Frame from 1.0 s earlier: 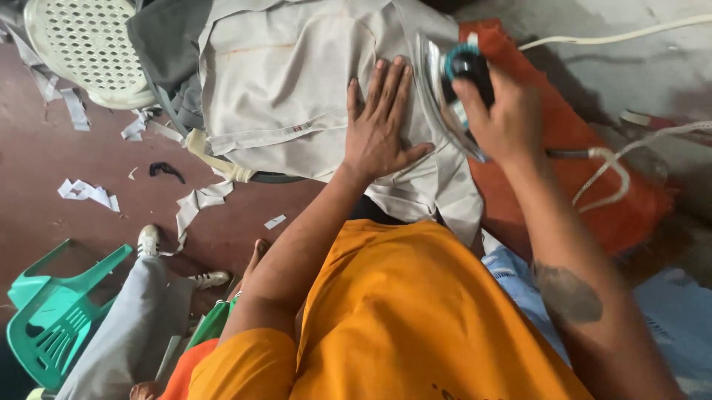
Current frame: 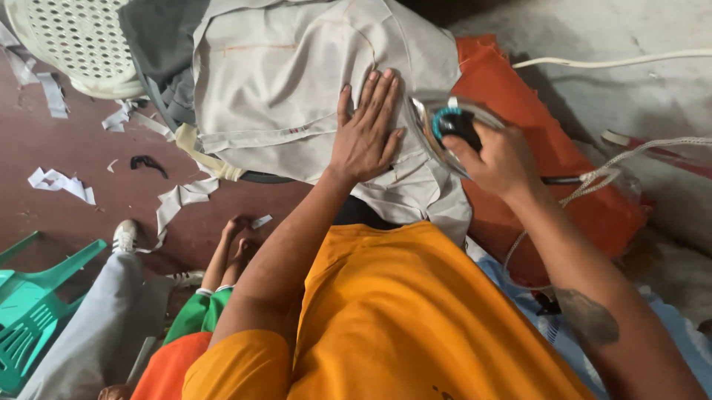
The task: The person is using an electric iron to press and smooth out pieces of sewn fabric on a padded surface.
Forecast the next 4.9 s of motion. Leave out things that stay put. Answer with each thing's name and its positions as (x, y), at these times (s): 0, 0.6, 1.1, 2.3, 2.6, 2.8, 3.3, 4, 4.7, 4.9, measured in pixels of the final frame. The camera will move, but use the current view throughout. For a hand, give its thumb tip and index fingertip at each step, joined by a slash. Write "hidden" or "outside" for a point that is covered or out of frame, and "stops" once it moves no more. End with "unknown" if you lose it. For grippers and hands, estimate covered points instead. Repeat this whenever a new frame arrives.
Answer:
electric iron with black handle and teal dial: (456, 133) (432, 76) (500, 124) (462, 128) (462, 116) (458, 83) (464, 103) (462, 118) (433, 99) (428, 100)
light grey sewn garment: (323, 98) (323, 98) (326, 104) (322, 115) (319, 110) (323, 107) (323, 101) (323, 99) (314, 103) (316, 103)
left hand: (402, 128)/(396, 81) (405, 121)/(391, 74) (394, 154)/(378, 123) (449, 218)/(421, 234) (387, 154)/(375, 150) (397, 141)/(384, 152) (413, 167)/(404, 174) (404, 172)/(400, 175) (404, 176)/(382, 189) (402, 167)/(369, 185)
right hand: (448, 141)/(462, 135) (431, 43)/(451, 51) (514, 104)/(524, 117) (462, 117)/(479, 123) (460, 103)/(482, 112) (457, 54)/(474, 70) (448, 103)/(487, 100) (450, 146)/(468, 116) (419, 89)/(452, 97) (411, 97)/(442, 97)

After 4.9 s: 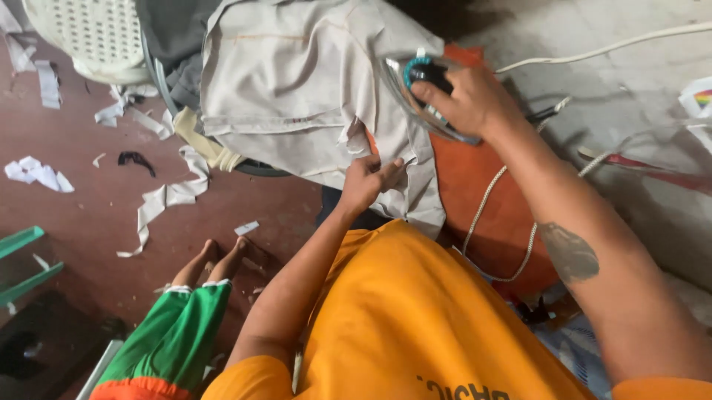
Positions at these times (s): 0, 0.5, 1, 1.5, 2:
electric iron with black handle and teal dial: (428, 94) (522, 203) (665, 354) (589, 300) outside
light grey sewn garment: (323, 94) (329, 98) (359, 101) (432, 132) (94, 155)
left hand: (400, 159)/(368, 174) (412, 132)/(377, 151) (401, 128)/(393, 134) (435, 143)/(433, 140) outside
right hand: (414, 88)/(440, 96) (530, 206)/(545, 227) outside/(689, 382) (623, 287)/(604, 300) (525, 236)/(509, 220)

